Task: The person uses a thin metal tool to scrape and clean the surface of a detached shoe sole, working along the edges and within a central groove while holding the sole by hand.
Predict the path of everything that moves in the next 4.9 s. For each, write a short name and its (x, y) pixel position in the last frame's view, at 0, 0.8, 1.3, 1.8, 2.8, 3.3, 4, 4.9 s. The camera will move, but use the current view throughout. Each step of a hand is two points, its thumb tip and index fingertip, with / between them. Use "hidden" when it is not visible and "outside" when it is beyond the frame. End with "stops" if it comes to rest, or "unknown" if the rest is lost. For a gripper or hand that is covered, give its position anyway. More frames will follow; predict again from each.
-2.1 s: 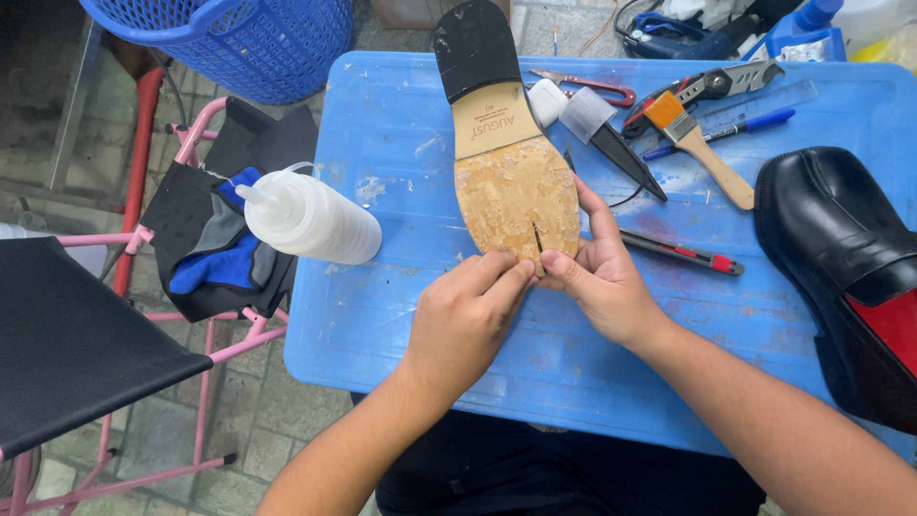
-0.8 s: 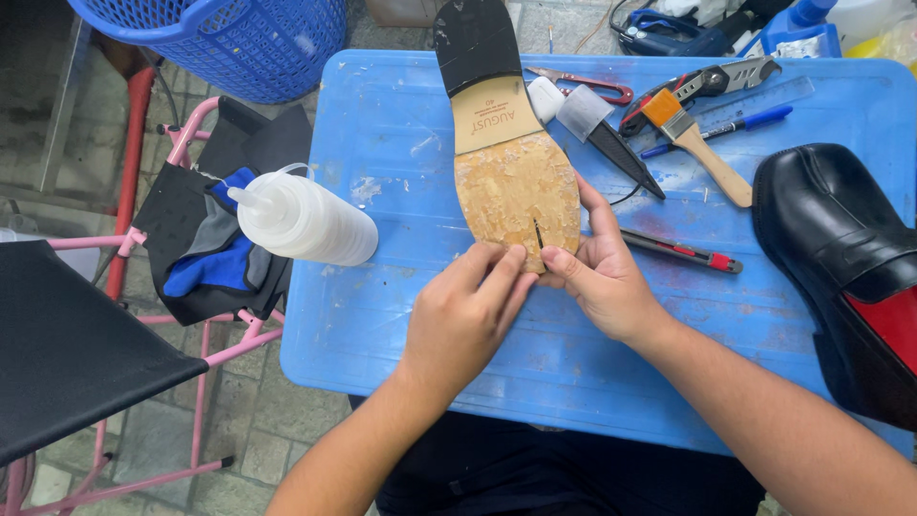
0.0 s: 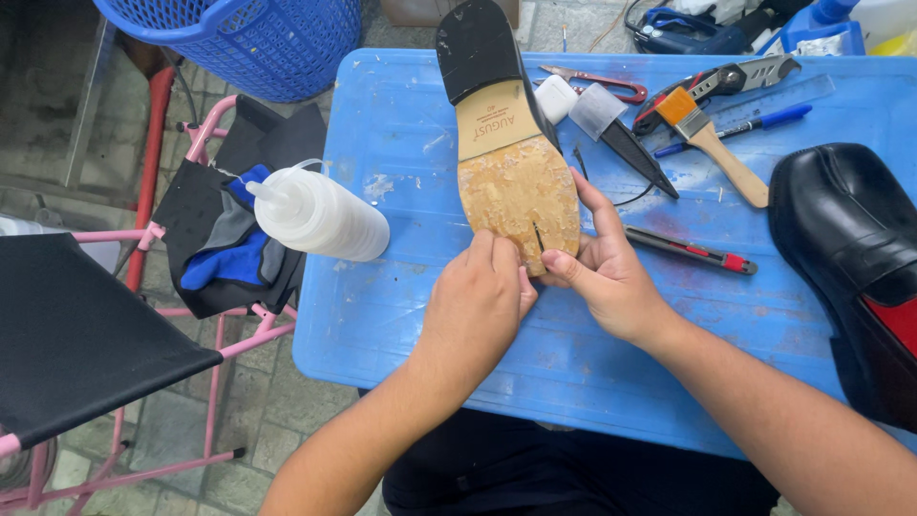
slim red and black utility knife: (689, 249) (689, 249) (689, 249) (662, 232) (627, 272) (634, 269) (626, 270) (641, 268)
left hand: (526, 274)/(510, 260) (534, 270)/(529, 254) (497, 122)/(433, 66) (479, 125)/(430, 72) stops
right hand: (551, 256)/(570, 173) (553, 248)/(571, 172) (586, 231)/(581, 162) (617, 235)/(623, 216) (579, 290)/(560, 256) (578, 289)/(556, 263) (585, 284)/(565, 254) (579, 280)/(556, 257)

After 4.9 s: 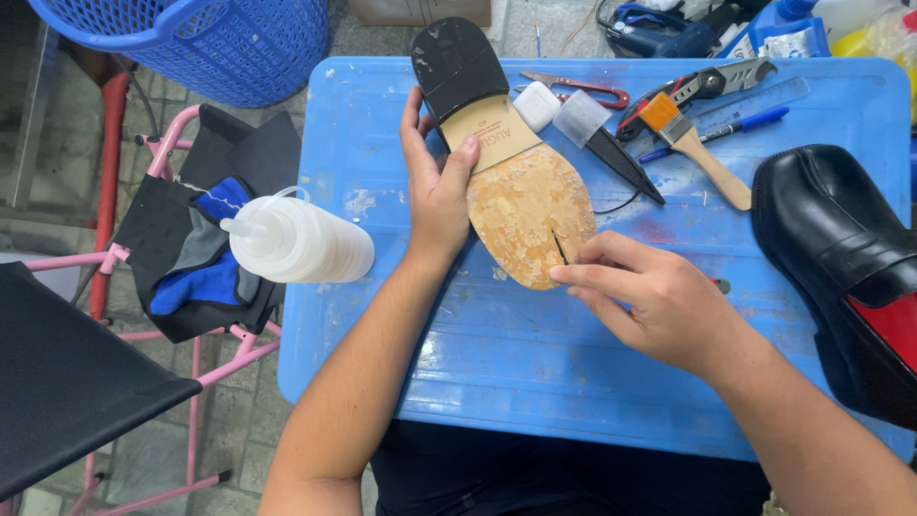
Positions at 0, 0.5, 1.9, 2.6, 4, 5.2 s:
slim red and black utility knife: (642, 284) (632, 279) (684, 243) stops
left hand: (470, 143)/(417, 90) (464, 138)/(413, 83) (468, 140)/(417, 88) (457, 140)/(415, 94) (532, 292)/(524, 280) (528, 288)/(523, 276)
right hand: (578, 295)/(554, 274) (574, 289)/(556, 265) (587, 241)/(564, 194) (658, 239)/(643, 231) (559, 258)/(553, 196) (559, 256)/(555, 198)

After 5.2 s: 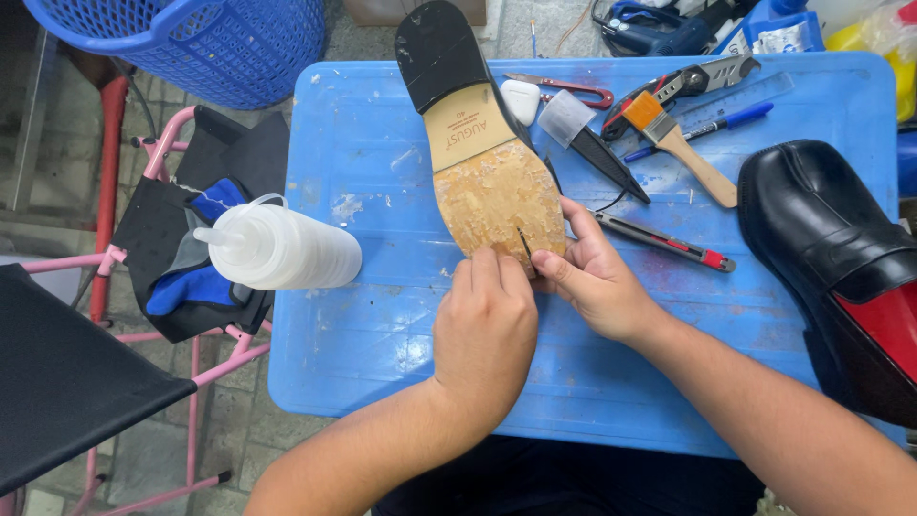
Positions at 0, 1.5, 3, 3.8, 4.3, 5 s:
left hand: (512, 289)/(506, 278) (521, 274)/(517, 254) (523, 264)/(517, 258) (503, 238)/(495, 239) (520, 281)/(522, 264) (517, 287)/(519, 263)
right hand: (543, 258)/(541, 199) (547, 247)/(543, 196) (545, 248)/(538, 196) (547, 245)/(535, 195) (550, 241)/(538, 191) (553, 239)/(539, 189)

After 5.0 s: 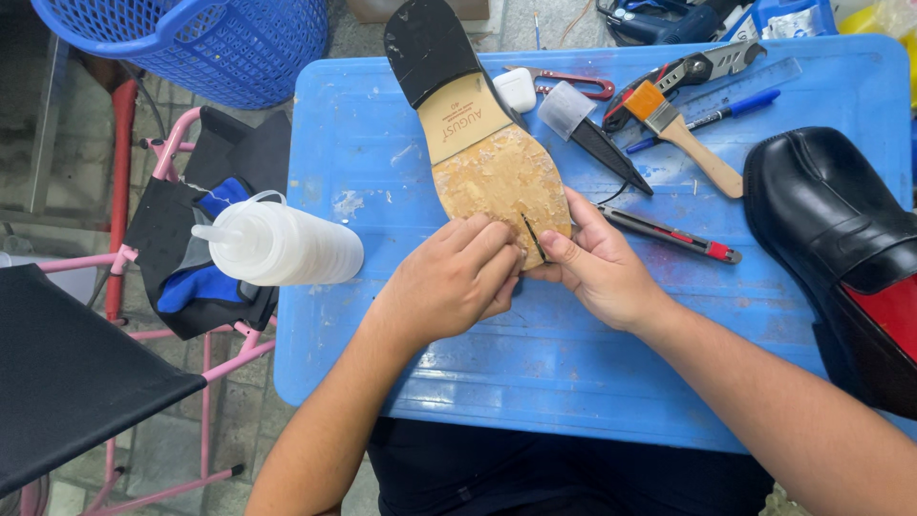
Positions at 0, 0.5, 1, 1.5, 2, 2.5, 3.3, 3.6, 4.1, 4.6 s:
black shoe with tan sole: (479, 140) (476, 144) (473, 150) (476, 149) (474, 149) (477, 149) (526, 204) (528, 212) (508, 211) (486, 209)
slim red and black utility knife: (671, 234) (671, 234) (671, 234) (671, 234) (671, 234) (671, 234) (671, 234) (671, 234) (671, 234) (661, 217)
left hand: (512, 281)/(513, 257) (517, 269)/(527, 244) (558, 255)/(563, 226) (551, 232)/(549, 215) (559, 251)/(554, 237) (482, 160)/(471, 142) (498, 263)/(515, 134) (486, 273)/(514, 148) (493, 280)/(489, 128) (482, 272)/(454, 138)
right hand: (548, 233)/(535, 182) (560, 221)/(540, 174) (583, 204)/(552, 169) (587, 201)/(552, 165) (586, 204)/(553, 170) (597, 198)/(558, 163) (662, 172)/(625, 155) (676, 157)/(650, 146) (656, 171)/(653, 160) (625, 226)/(629, 204)

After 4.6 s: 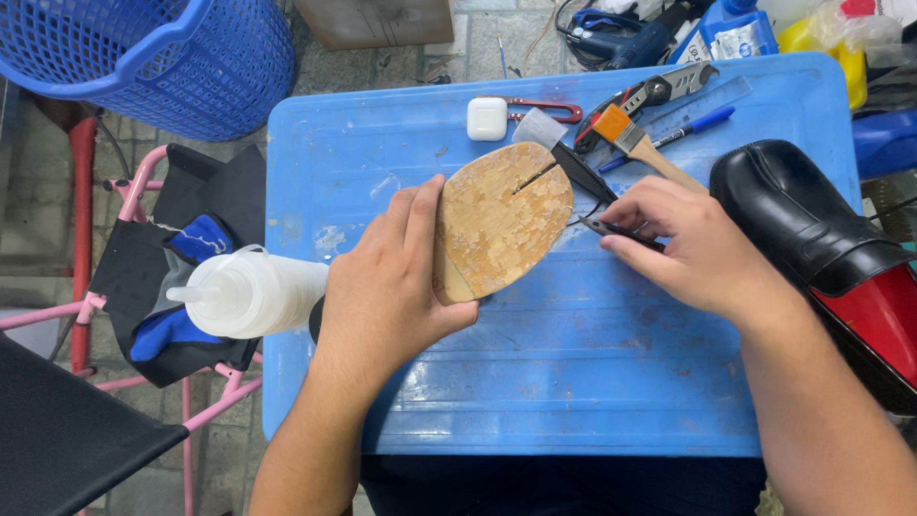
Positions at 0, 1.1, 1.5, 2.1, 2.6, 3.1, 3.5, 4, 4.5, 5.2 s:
black shoe with tan sole: (470, 241) (475, 252) (473, 250) (473, 252) (471, 255) (471, 257) (468, 256) (465, 256) (512, 257) (498, 293)
slim red and black utility knife: (642, 239) (607, 231) (608, 232) (594, 228) (591, 227) (595, 229) (596, 244) (625, 221) (615, 231) (615, 231)
left hand: (470, 302)/(433, 174) (473, 319)/(438, 194) (468, 317)/(435, 195) (467, 316)/(434, 195) (465, 318)/(436, 197) (465, 323)/(433, 199) (465, 323)/(432, 198) (464, 317)/(430, 198) (523, 281)/(511, 190) (582, 225)/(572, 217)
right hand: (608, 245)/(609, 223) (570, 229)/(558, 198) (573, 224)/(559, 194) (577, 236)/(568, 191) (574, 239)/(562, 199) (575, 235)/(561, 203) (579, 226)/(566, 199) (604, 220)/(614, 157) (569, 265)/(559, 193) (567, 267)/(560, 216)

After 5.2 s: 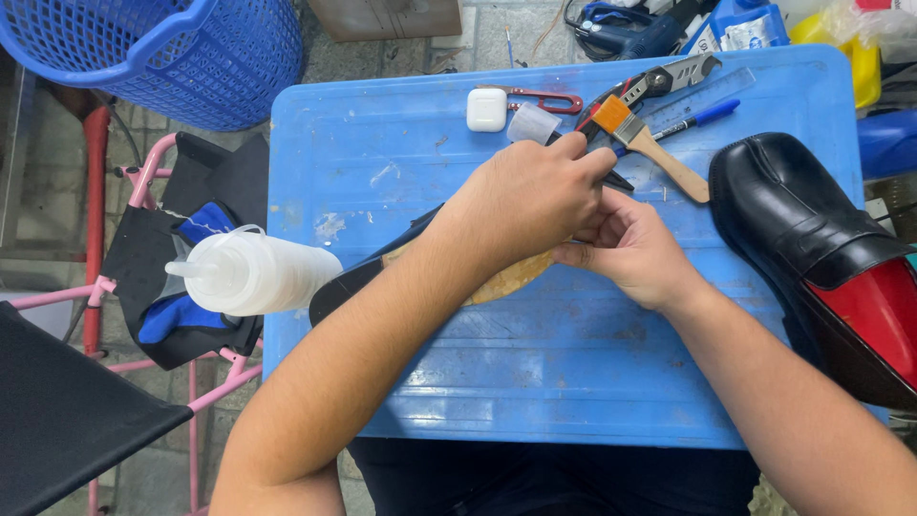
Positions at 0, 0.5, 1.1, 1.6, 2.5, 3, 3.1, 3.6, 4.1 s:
black shoe with tan sole: (490, 278) (483, 259) (481, 251) stops
left hand: (573, 212)/(563, 204) (561, 199)/(552, 184) (571, 172)/(557, 161) (549, 168)/(537, 168) (560, 193)/(560, 183) stops
right hand: (557, 254)/(552, 204) (567, 236)/(569, 187) (579, 199)/(575, 192) (572, 208)/(572, 192) (617, 165)/(618, 163) (575, 221)/(578, 209) (576, 219)/(580, 206) (575, 218)/(585, 204) (578, 228)/(575, 206)

